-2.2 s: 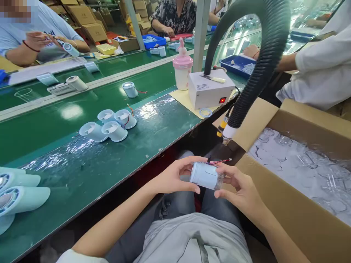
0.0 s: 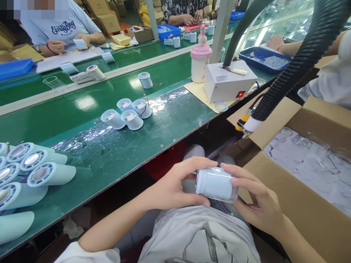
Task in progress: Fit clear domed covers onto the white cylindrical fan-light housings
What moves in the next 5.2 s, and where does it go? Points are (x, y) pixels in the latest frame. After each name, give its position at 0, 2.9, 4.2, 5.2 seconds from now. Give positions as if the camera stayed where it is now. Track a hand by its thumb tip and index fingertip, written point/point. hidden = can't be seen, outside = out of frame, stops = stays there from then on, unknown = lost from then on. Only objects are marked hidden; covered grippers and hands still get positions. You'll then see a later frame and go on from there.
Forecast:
white cylindrical housing with wires: (214, 183) (142, 183) (188, 177) (235, 150)
clear domed cover: (226, 188) hidden (198, 177) (239, 158)
left hand: (212, 215)/(219, 166) (136, 164)/(152, 170) (188, 199)/(191, 158) (241, 148)/(242, 140)

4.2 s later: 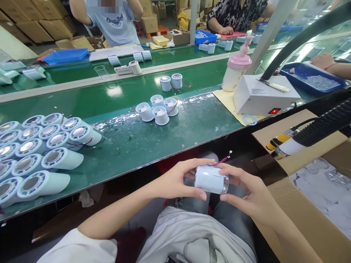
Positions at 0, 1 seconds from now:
white cylindrical housing with wires: (209, 180) (261, 166)
clear domed cover: (219, 183) (263, 175)
left hand: (209, 201)/(216, 162) (271, 165)/(271, 157)
right hand: (221, 194)/(218, 174) (268, 177)/(268, 171)

